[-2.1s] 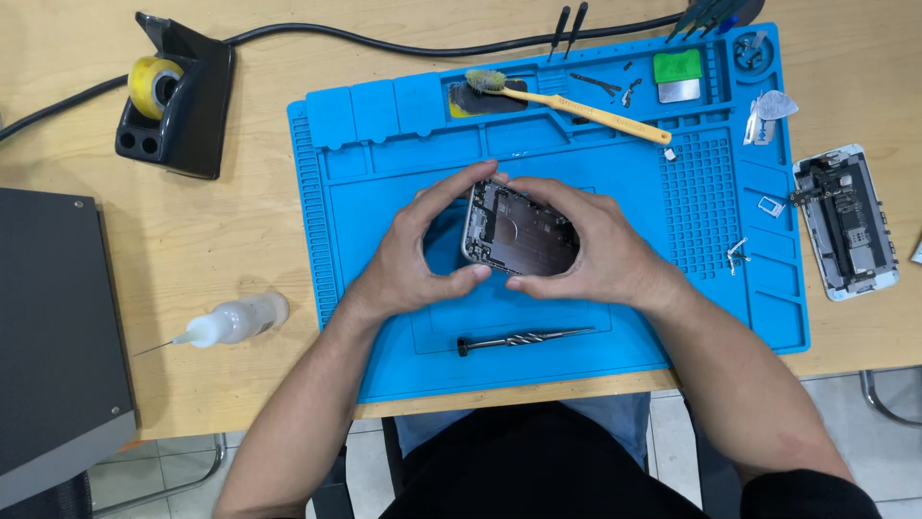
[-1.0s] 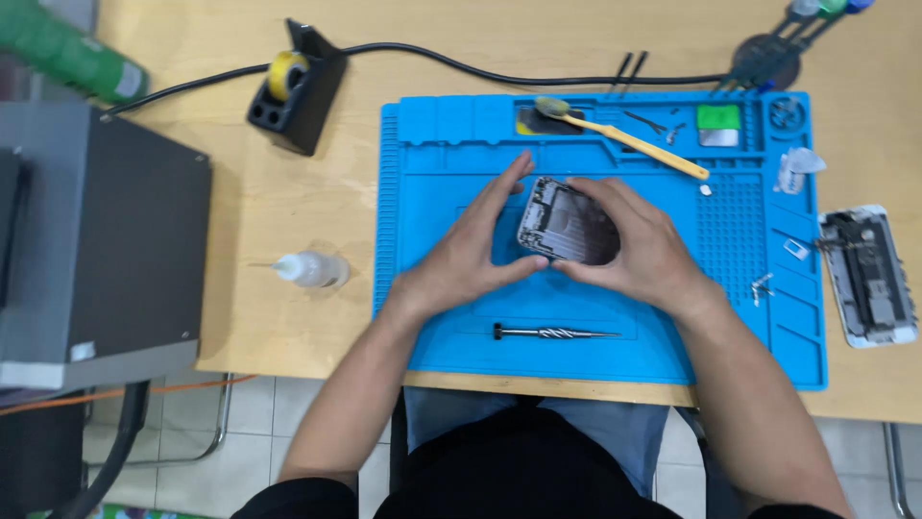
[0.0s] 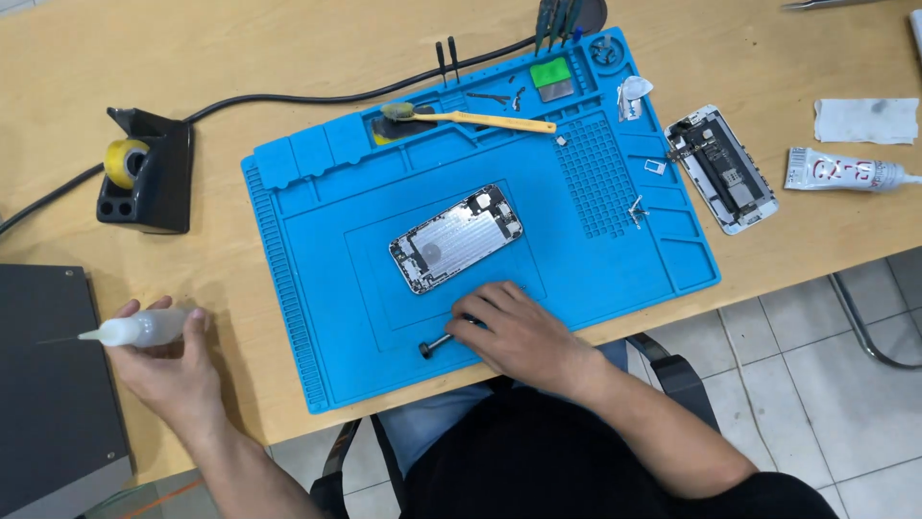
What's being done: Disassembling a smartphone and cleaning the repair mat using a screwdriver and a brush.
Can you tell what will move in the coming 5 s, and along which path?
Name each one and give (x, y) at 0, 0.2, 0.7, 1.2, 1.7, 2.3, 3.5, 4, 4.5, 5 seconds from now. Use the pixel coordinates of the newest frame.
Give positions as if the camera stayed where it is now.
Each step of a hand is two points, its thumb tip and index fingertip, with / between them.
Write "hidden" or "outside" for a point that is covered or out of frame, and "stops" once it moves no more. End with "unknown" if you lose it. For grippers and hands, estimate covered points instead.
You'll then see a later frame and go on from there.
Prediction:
open smartphone rear housing: (457, 239) (457, 239) (457, 239) (457, 239) (457, 239) (457, 239) (462, 246) (467, 246) (477, 258) (482, 256)
clear needle-tip squeeze bottle: (148, 329) (109, 317) (111, 306) stops
black precision screwdriver: (458, 330) (460, 335) (571, 318) (576, 301) (609, 295) (587, 215) (541, 269) (541, 270) (666, 241) (658, 233)
left hand: (197, 310)/(136, 308) (156, 299)/(100, 303) (275, 348)/(231, 336) (535, 260)/(547, 215) (647, 193)/(637, 203) (357, 288)/(376, 274) (458, 259)/(466, 267) (444, 256)/(457, 261) (439, 264)/(470, 264) (461, 261)/(469, 263)
right hand: (461, 334)/(453, 329) (457, 338)/(454, 331) (546, 310)/(535, 303) (565, 310)/(621, 272) (603, 299)/(686, 261) (556, 232)/(558, 240) (515, 227)/(535, 261) (521, 233)/(534, 259) (626, 231)/(650, 239) (648, 221)/(713, 191)

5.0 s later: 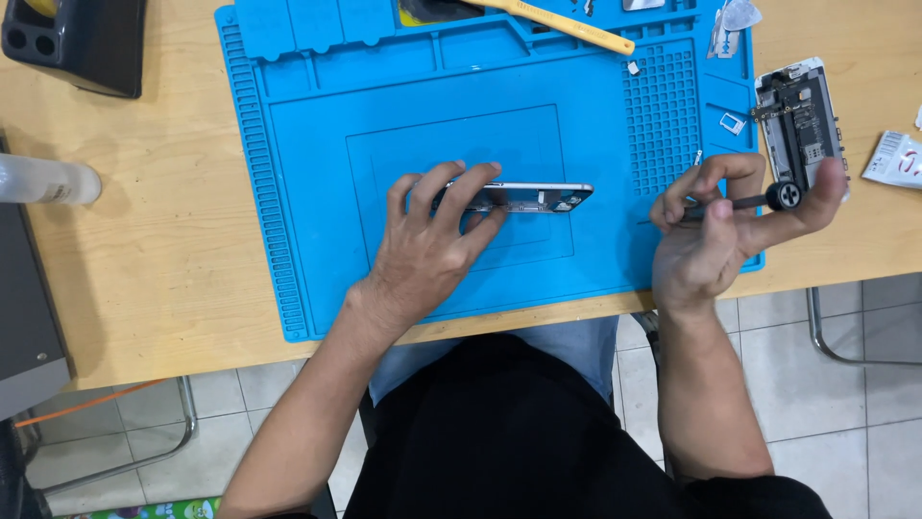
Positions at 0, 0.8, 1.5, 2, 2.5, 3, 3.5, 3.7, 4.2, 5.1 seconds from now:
open smartphone rear housing: (516, 198) (507, 179) (483, 159) (488, 158) (473, 178) (473, 178) (473, 178) (473, 178) (476, 172) (488, 178)
black precision screwdriver: (728, 206) (704, 245) (714, 238) (716, 240) (673, 365) (682, 406) (644, 364) (643, 223) (536, 151) (562, 205)
small metal bracket: hidden hidden hidden hidden (566, 338) (594, 387) hidden hidden hidden hidden
left hand: (489, 200)/(499, 204) (471, 191)/(492, 187) (488, 202)/(484, 184) (492, 191)/(486, 190) (552, 328)/(556, 339) (568, 393)/(580, 391) (598, 432)/(615, 429) (517, 301)/(511, 292) (464, 209)/(462, 209) (484, 204)/(494, 202)
right hand: (723, 190)/(830, 167) (677, 237)/(746, 250) (683, 230)/(763, 244) (686, 232)/(770, 247) (606, 338)/(619, 312) (610, 374)/(611, 362) (600, 398)/(594, 393) (590, 224)/(609, 242) (522, 174)/(547, 151) (543, 169)/(565, 199)

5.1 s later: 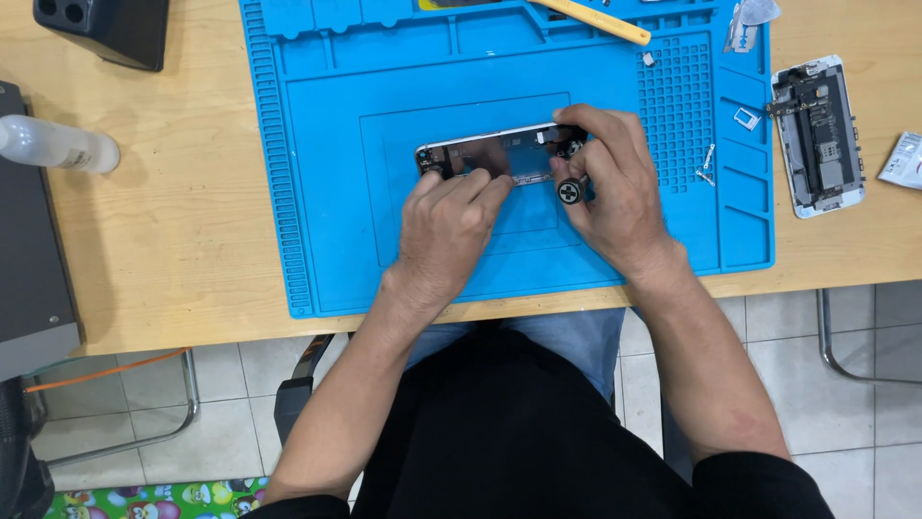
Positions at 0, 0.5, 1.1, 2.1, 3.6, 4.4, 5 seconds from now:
open smartphone rear housing: (500, 157) (503, 156) (515, 162) stops
black precision screwdriver: (573, 189) (575, 190) (606, 202) (686, 203) (827, 156) (810, 152) (814, 158)
right hand: (555, 152)/(576, 182) (554, 155)/(577, 183) (570, 165)/(602, 190) (677, 210)/(690, 184) (789, 147)/outside (778, 143)/(915, 134) (791, 148)/outside

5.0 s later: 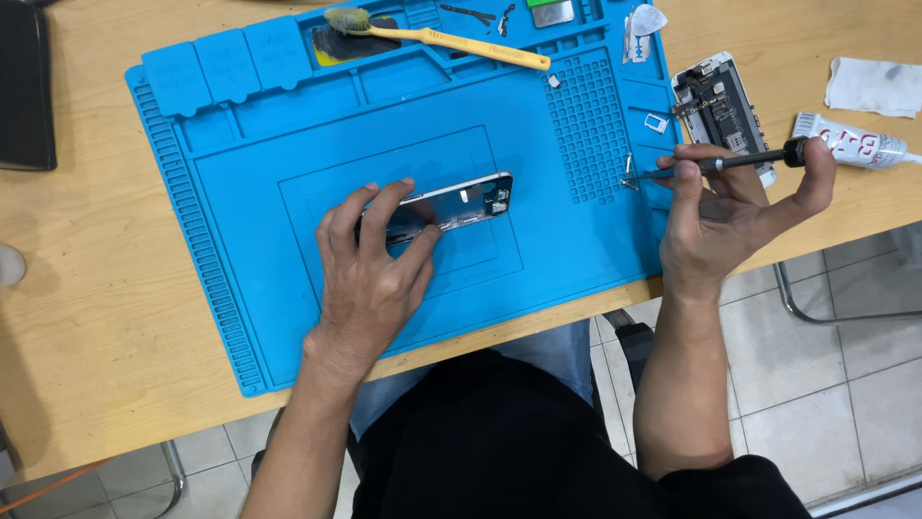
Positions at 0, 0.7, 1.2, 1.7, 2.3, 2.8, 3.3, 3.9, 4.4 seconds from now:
black precision screwdriver: (713, 164) (691, 157) (696, 155) (694, 158) (462, 204) (460, 198) (458, 195) (446, 193) (458, 188)
right hand: (693, 155)/(808, 146) (667, 151)/(769, 130) (670, 148)/(780, 131) (668, 152)/(772, 137) (449, 216)/(488, 185) (454, 204)/(484, 163) (457, 206)/(479, 154) (444, 200)/(451, 153) (451, 209)/(479, 146)

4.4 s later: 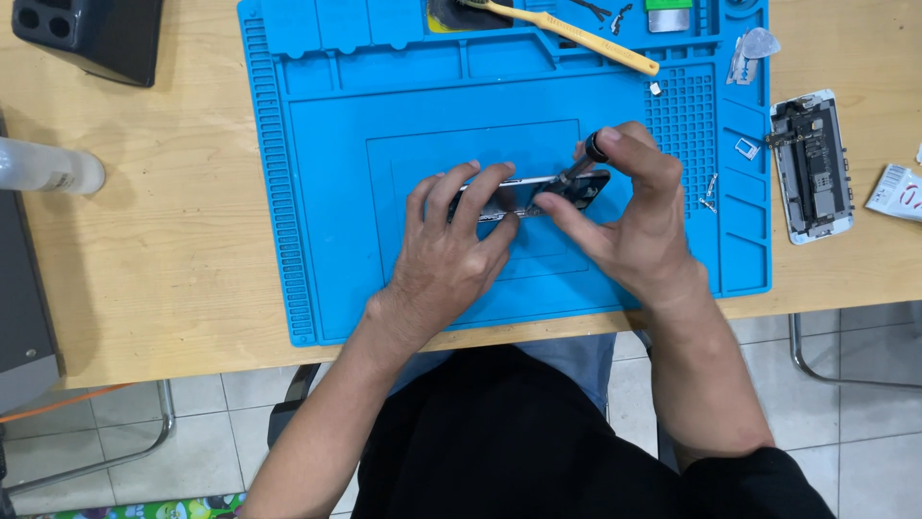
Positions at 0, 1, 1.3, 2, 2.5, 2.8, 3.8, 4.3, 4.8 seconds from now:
black precision screwdriver: (568, 176) (592, 264) (865, 210) (834, 190) (825, 203) (699, 192) (674, 304) (773, 264) (726, 275)
right hand: (548, 196)/(609, 137) (566, 276)/(636, 246) (838, 197)/outside (809, 188)/outside (800, 201)/outside (670, 199)/(804, 174) (638, 275)/(632, 244) (736, 232)/(737, 214) (681, 245)/(685, 225)

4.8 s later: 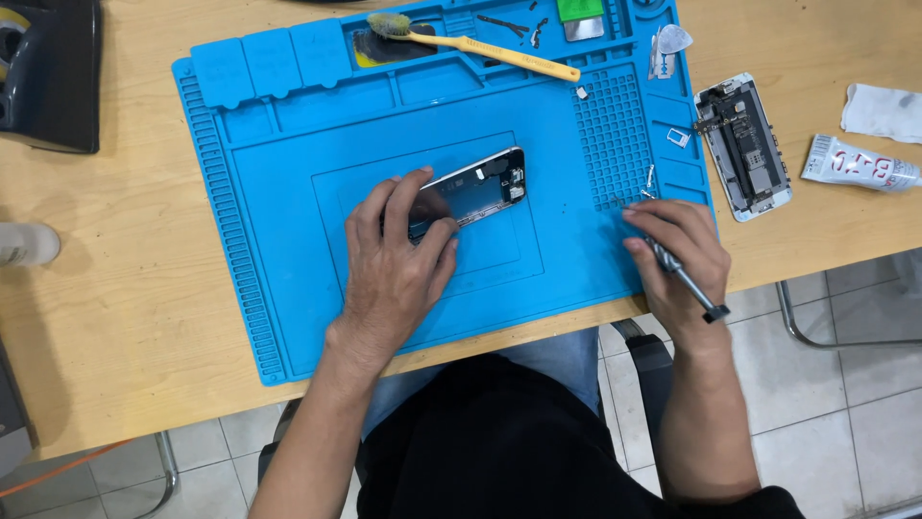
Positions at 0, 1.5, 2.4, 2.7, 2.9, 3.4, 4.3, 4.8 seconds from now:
black precision screwdriver: (668, 261) (651, 278) (650, 276) (648, 282) (644, 296) stops
right hand: (623, 238)/(625, 218) (615, 263)/(607, 233) (610, 257)/(606, 235) (604, 265)/(605, 242) (603, 282)/(607, 249) (603, 285)/(611, 256) (606, 277)/(624, 255) (604, 279)/(629, 261)

